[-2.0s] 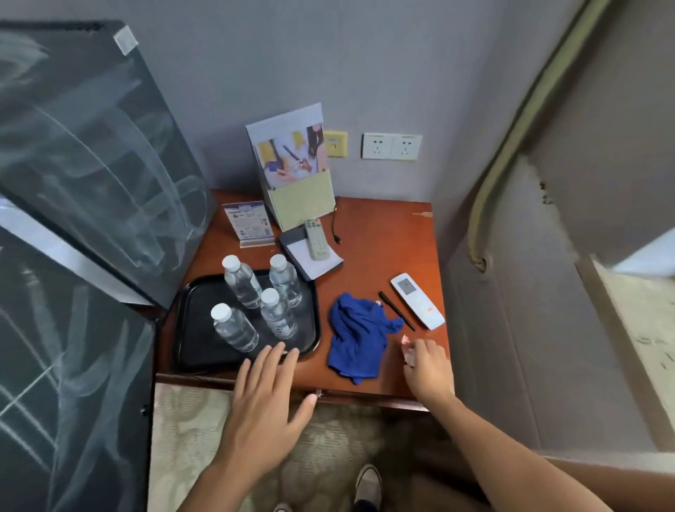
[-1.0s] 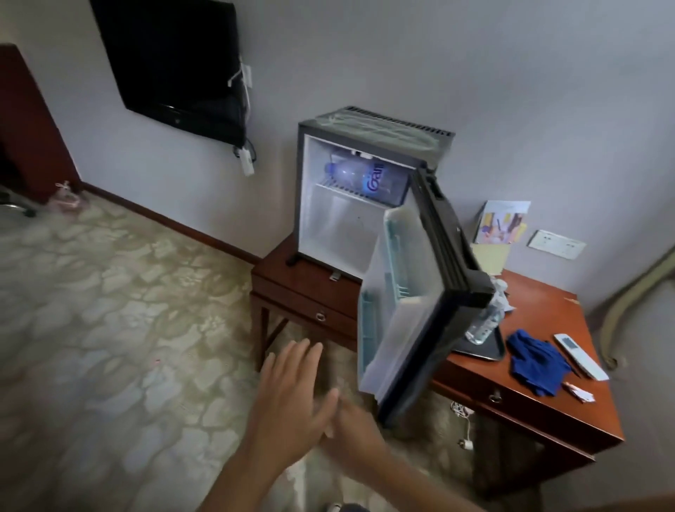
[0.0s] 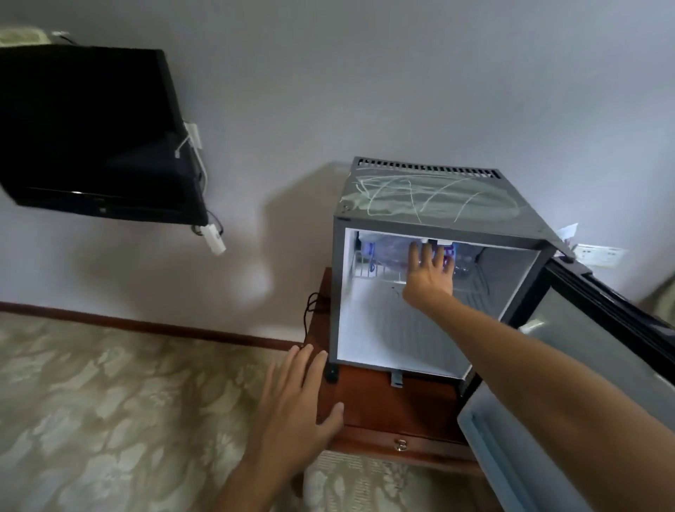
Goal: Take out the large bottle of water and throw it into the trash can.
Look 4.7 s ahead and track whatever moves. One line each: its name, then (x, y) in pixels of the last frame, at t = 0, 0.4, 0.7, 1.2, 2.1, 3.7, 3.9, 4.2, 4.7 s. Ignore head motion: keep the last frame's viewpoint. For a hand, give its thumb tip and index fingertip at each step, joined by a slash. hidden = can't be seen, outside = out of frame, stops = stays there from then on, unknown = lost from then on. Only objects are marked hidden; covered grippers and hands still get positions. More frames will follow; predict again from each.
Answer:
large water bottle with blue cap: (406, 254) (413, 262) (394, 292) (399, 349) (287, 380) outside outside outside outside
black mini fridge door: (585, 380) (585, 380) (585, 380) (585, 380) (440, 389) (376, 306) stops
left hand: (340, 408)/(324, 357) (278, 356)/(280, 317) (299, 344)/(304, 307) (408, 353)/(417, 307) (302, 390)/(287, 338) unknown
right hand: (411, 281)/(417, 243) (424, 276)/(430, 251) (377, 322)/(410, 277) (461, 365)/(526, 302) (473, 413)/(461, 362) (599, 479)/(618, 444) outside outside outside

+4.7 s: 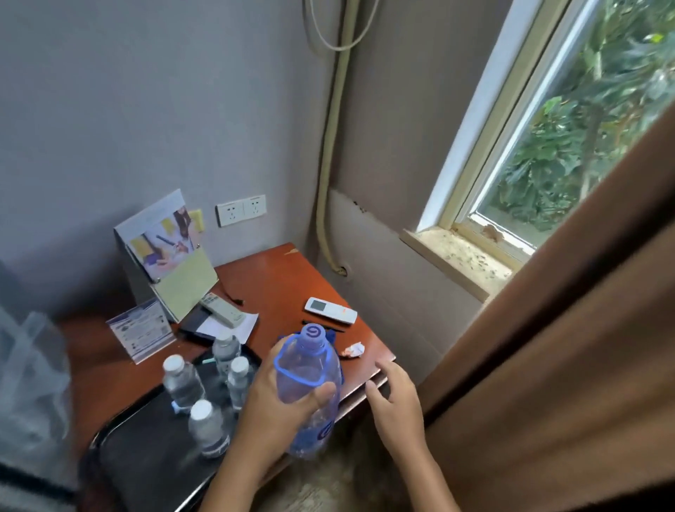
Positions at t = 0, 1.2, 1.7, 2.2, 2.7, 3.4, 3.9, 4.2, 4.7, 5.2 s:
large water bottle with blue cap: (308, 389) (343, 305) (430, 429) outside hidden hidden hidden hidden hidden outside
crumpled white paper wrapper: (353, 349) (367, 272) (502, 429) outside hidden hidden hidden hidden hidden hidden
left hand: (334, 388)/(307, 341) (370, 288)/(331, 264) (473, 443)/(432, 372) outside unknown
right hand: (369, 381)/(374, 361) (365, 277)/(371, 274) (481, 429)/(481, 398) outside unknown

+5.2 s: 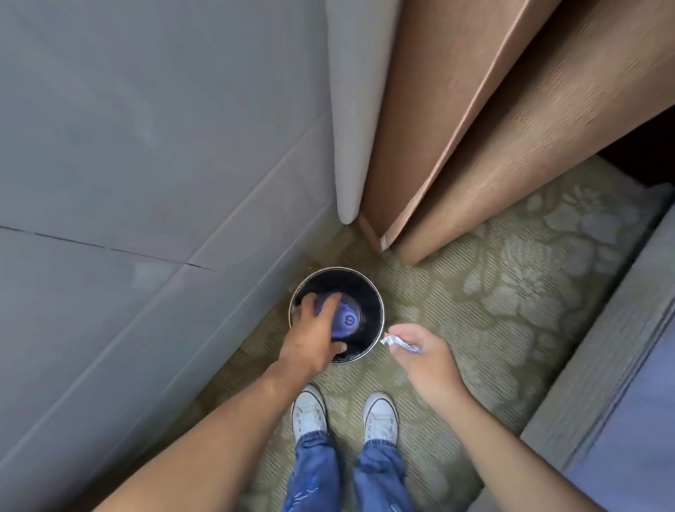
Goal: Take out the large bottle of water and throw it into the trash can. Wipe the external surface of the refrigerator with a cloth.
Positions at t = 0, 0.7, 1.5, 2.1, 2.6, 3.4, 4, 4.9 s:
large water bottle with blue cap: (339, 316) (355, 319) (355, 319) (355, 319) hidden hidden hidden hidden
crumpled white paper wrapper: (401, 343) (366, 341) (293, 359) hidden hidden hidden hidden hidden
left hand: (342, 345)/(334, 294) (336, 351)/(317, 306) (301, 480)/(256, 409) unknown
right hand: (391, 348)/(386, 335) (364, 327)/(369, 324) outside unknown

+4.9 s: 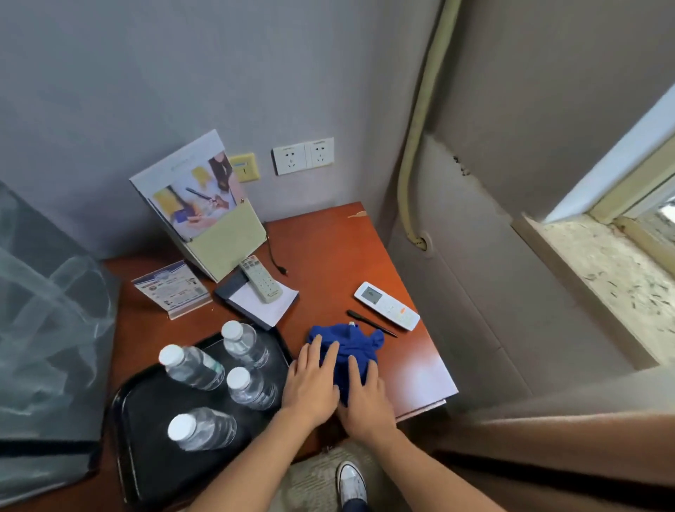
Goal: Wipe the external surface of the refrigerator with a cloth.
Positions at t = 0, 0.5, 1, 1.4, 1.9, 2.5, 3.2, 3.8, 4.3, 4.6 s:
blue cloth: (346, 354) (349, 360) (298, 445) outside outside outside outside outside outside outside
left hand: (336, 380)/(332, 337) (344, 391)/(339, 347) (307, 468)/(309, 423) outside unknown
right hand: (337, 395)/(354, 356) (370, 380)/(364, 347) (291, 487)/(256, 427) unknown

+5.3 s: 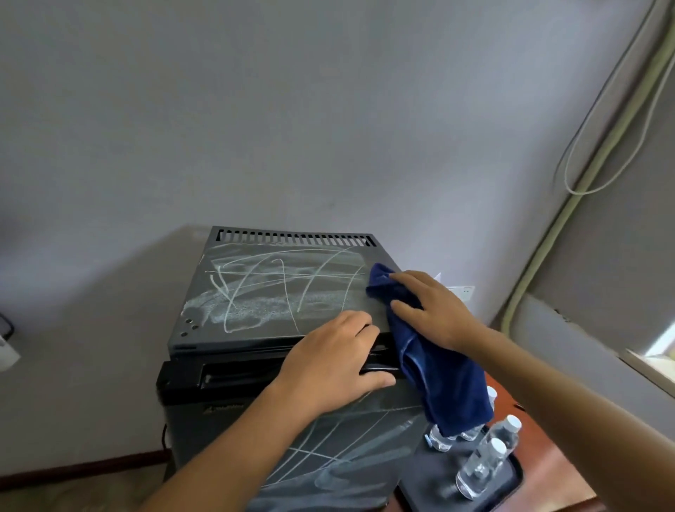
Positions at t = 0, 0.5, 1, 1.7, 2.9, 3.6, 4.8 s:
blue cloth: (432, 359) (422, 355) (369, 271) (415, 356) (390, 309) (401, 350) (391, 347)
left hand: (394, 374)/(375, 332) (398, 377)/(368, 351) (397, 372)/(372, 337) (394, 371)/(367, 297) (401, 364)/(361, 282) (372, 372)/(339, 312) (358, 366)/(304, 358)
right hand: (395, 302)/(390, 274) (378, 296)/(374, 269) (347, 237)/(349, 233) (401, 336)/(389, 295) (357, 265)/(357, 252) (359, 297)/(360, 271) (346, 319)/(352, 275)

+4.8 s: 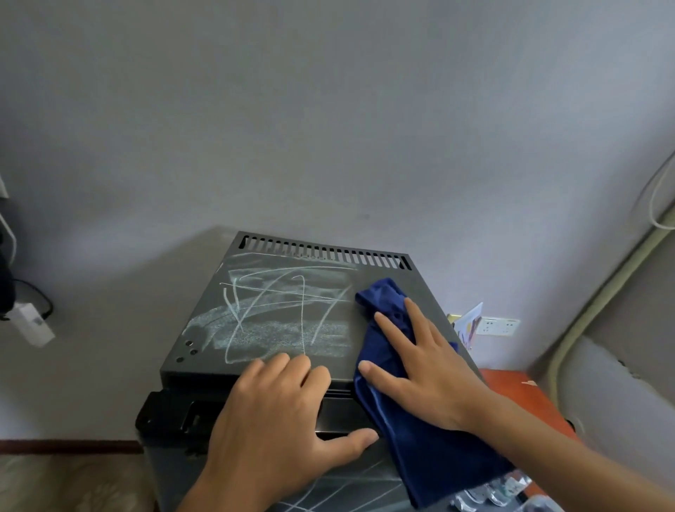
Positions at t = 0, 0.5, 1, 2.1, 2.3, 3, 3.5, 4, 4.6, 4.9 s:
blue cloth: (417, 406) (371, 309) (371, 320) (366, 293) (369, 303) (400, 424) (373, 304) (375, 327) (389, 417) (372, 323)
left hand: (373, 432)/(308, 411) (373, 431)/(303, 412) (373, 428)/(303, 411) (335, 438)/(266, 412) (336, 438)/(269, 411) (332, 442)/(275, 406) (335, 440)/(272, 410) stops
right hand: (365, 364)/(379, 307) (333, 267)/(351, 252) (342, 277)/(355, 261) (340, 257)/(340, 241) (345, 269)/(341, 253) (370, 407)/(347, 341) (340, 262)/(345, 252) (337, 291)/(335, 277) (355, 398)/(332, 344) (328, 277)/(331, 258)

